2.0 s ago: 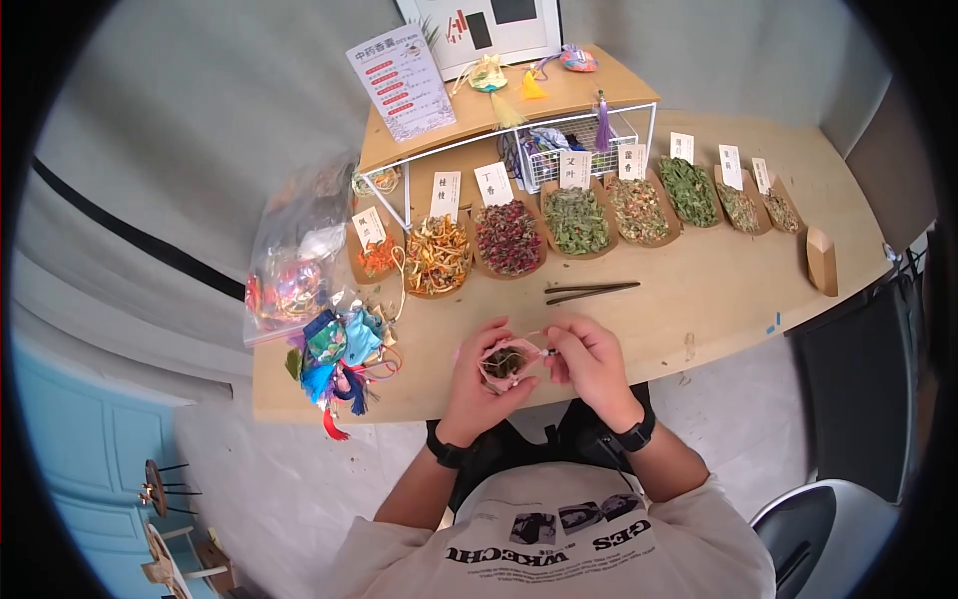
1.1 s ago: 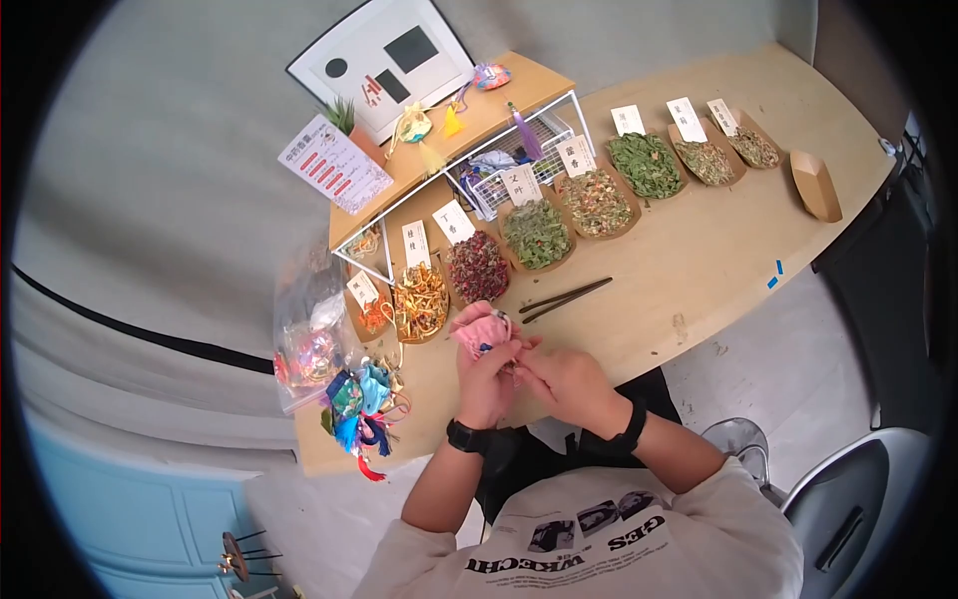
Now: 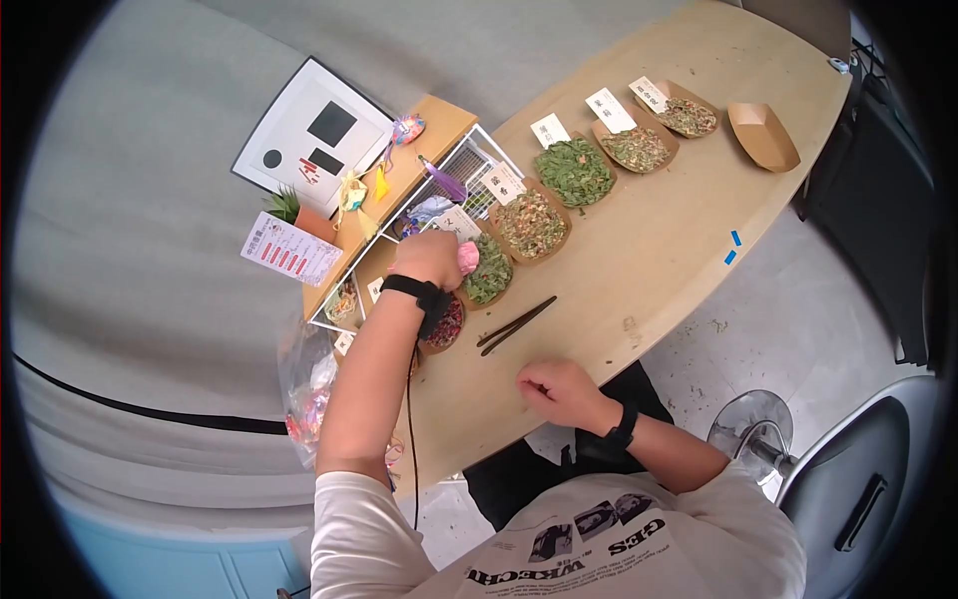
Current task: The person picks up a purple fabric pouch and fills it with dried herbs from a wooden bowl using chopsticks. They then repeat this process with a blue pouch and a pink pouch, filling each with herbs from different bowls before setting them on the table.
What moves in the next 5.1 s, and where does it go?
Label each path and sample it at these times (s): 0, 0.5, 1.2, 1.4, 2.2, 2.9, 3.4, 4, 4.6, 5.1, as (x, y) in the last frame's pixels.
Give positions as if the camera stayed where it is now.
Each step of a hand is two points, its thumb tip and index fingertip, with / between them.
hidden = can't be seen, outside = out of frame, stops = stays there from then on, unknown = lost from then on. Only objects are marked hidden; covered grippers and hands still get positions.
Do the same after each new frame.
left hand: (443, 280)/(440, 265) (443, 263)/(445, 253) (444, 260)/(446, 251) (445, 259)/(445, 251) (444, 255)/(444, 249) (449, 256)/(441, 247) (461, 247)/(449, 245) (447, 249)/(442, 237) (441, 239)/(439, 241) (455, 245)/(437, 251)

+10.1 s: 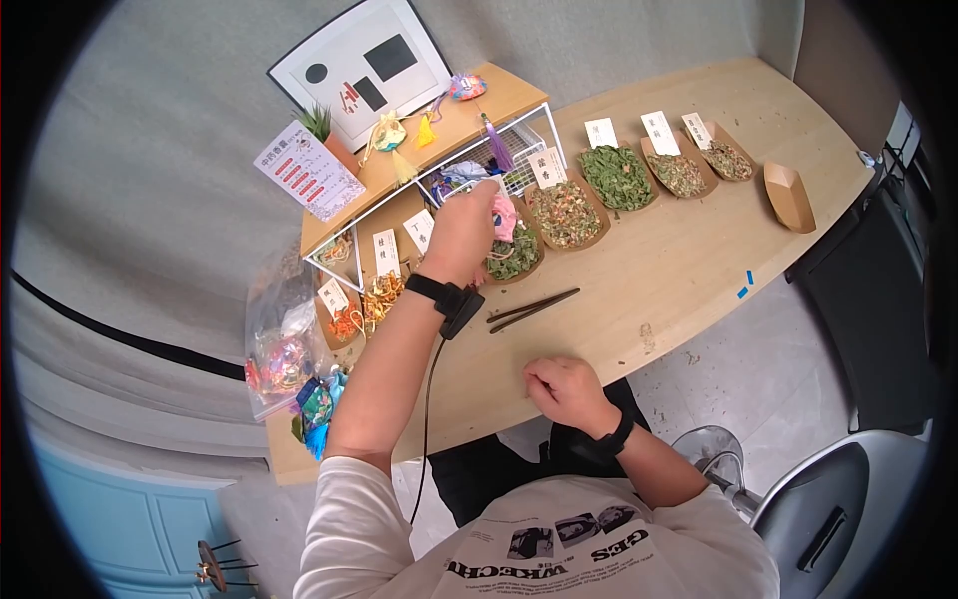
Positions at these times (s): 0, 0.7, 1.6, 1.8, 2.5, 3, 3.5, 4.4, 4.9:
left hand: (494, 202)/(490, 203) (494, 220)/(488, 203) (495, 226)/(487, 202) (496, 221)/(481, 210) (500, 216)/(478, 212) (494, 211)/(479, 209) (481, 205)/(476, 191) (489, 207)/(478, 199) (490, 207)/(475, 199)

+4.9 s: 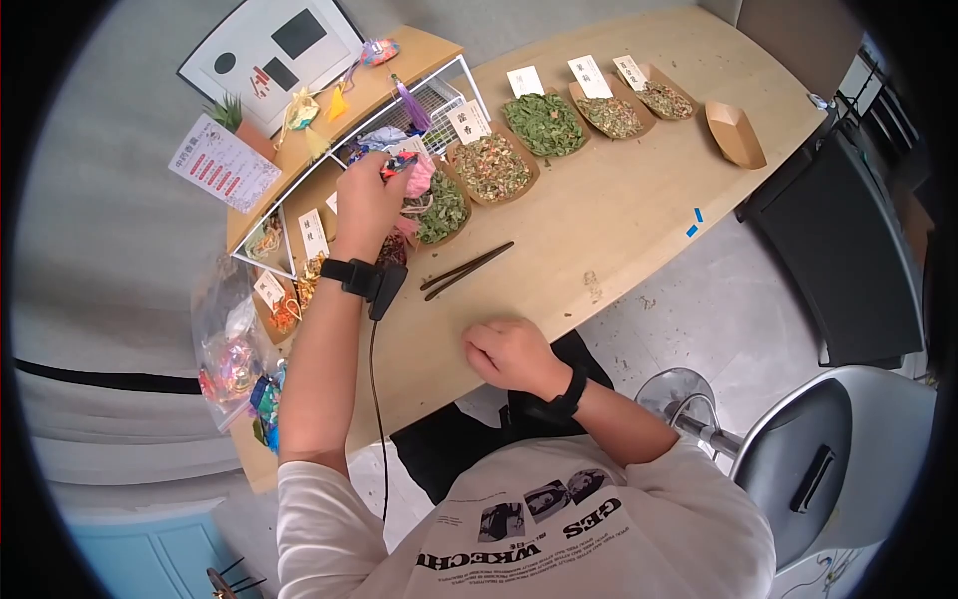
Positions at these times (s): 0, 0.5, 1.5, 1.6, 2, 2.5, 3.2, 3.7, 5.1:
pink drawstring pouch with pink tassel: (413, 174) (418, 169) (406, 178) (406, 180) (413, 181) (403, 180) (391, 183) (370, 306) (388, 386)
left hand: (405, 168)/(390, 163) (406, 167)/(392, 161) (389, 181)/(382, 173) (397, 177)/(382, 177) (403, 180)/(395, 170) (392, 182)/(389, 171) (384, 191)/(383, 192) (363, 336)/(360, 301) (412, 396)/(377, 363)
right hand: (474, 346)/(474, 343) (476, 345)/(483, 344) (476, 350)/(485, 349) (476, 350)/(485, 350) (474, 349)/(477, 347) (471, 348)/(477, 346) (470, 349)/(473, 346) (447, 353)/(444, 340) (402, 379)/(406, 380)

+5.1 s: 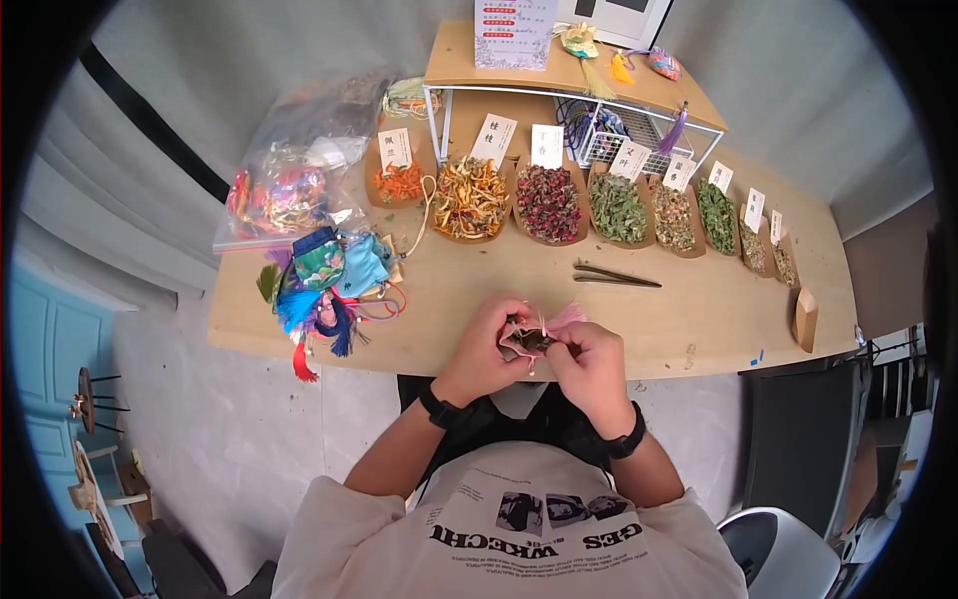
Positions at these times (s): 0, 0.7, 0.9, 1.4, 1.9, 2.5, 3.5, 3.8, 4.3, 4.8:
pink drawstring pouch with pink tassel: (525, 338) (527, 322) (536, 325) (530, 330) (530, 341) (532, 344) (539, 333) (528, 332) (509, 346) (607, 325)
left hand: (535, 360)/(530, 310) (539, 349)/(527, 301) (531, 340)/(530, 306) (479, 330)/(479, 331) (467, 331)/(466, 334) (468, 322)/(473, 326) (475, 323)/(476, 325) (479, 330)/(477, 323) (510, 351)/(514, 344) (493, 340)/(498, 339)
right hand: (556, 342)/(555, 345) (547, 348)/(548, 342) (564, 334)/(562, 333) (601, 330)/(593, 323) (596, 332)/(591, 334) (597, 331)/(594, 332) (571, 332)/(594, 303) (537, 343)/(548, 322) (520, 357)/(529, 348) (624, 328)/(627, 325)

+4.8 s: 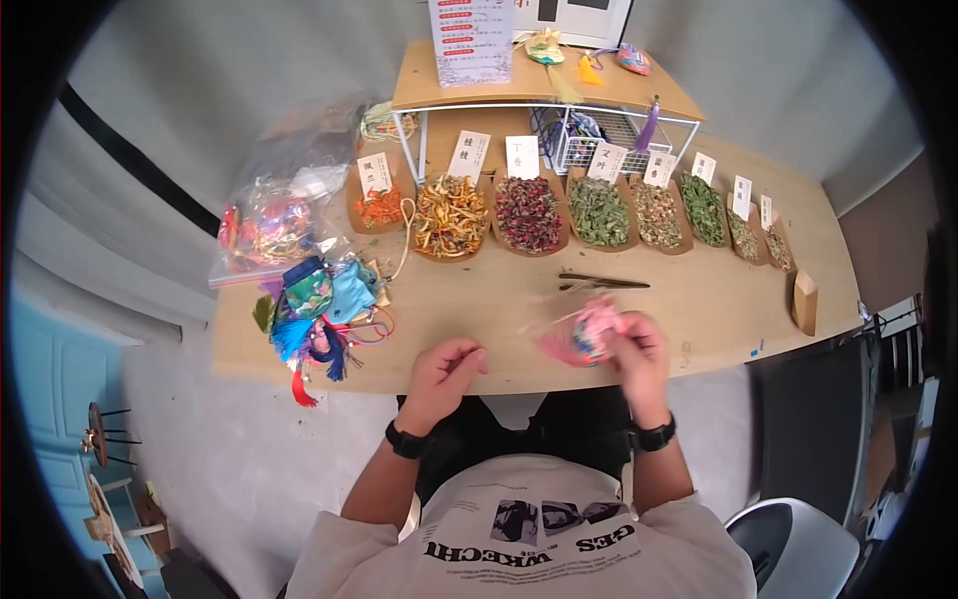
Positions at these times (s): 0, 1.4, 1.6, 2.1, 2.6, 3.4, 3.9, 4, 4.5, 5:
pink drawstring pouch with pink tassel: (593, 331) (720, 292) (715, 291) (617, 33) (601, 65) stops
purple patterned pouch with purple tassel: (633, 58) (633, 58) (633, 58) (630, 60) (627, 61) (693, 79) (520, 307) (501, 327) (499, 349) (500, 345)
left hand: (478, 356)/(484, 354) (485, 356)/(489, 355) (485, 356)/(487, 355) (481, 357)/(483, 355) (477, 358)/(481, 356) (485, 356)/(488, 353) (481, 341)/(486, 336) (477, 335)/(483, 331) (496, 350)/(497, 340) (499, 365)/(504, 351)
right hand: (610, 333)/(612, 330) (710, 302)/(717, 302) (713, 291)/(715, 296) (626, 29)/(625, 31) (631, 72)/(629, 61) (711, 94)/(702, 76) (536, 323)/(535, 295) (514, 341)/(515, 317) (518, 359)/(519, 348) (516, 368)/(517, 361)

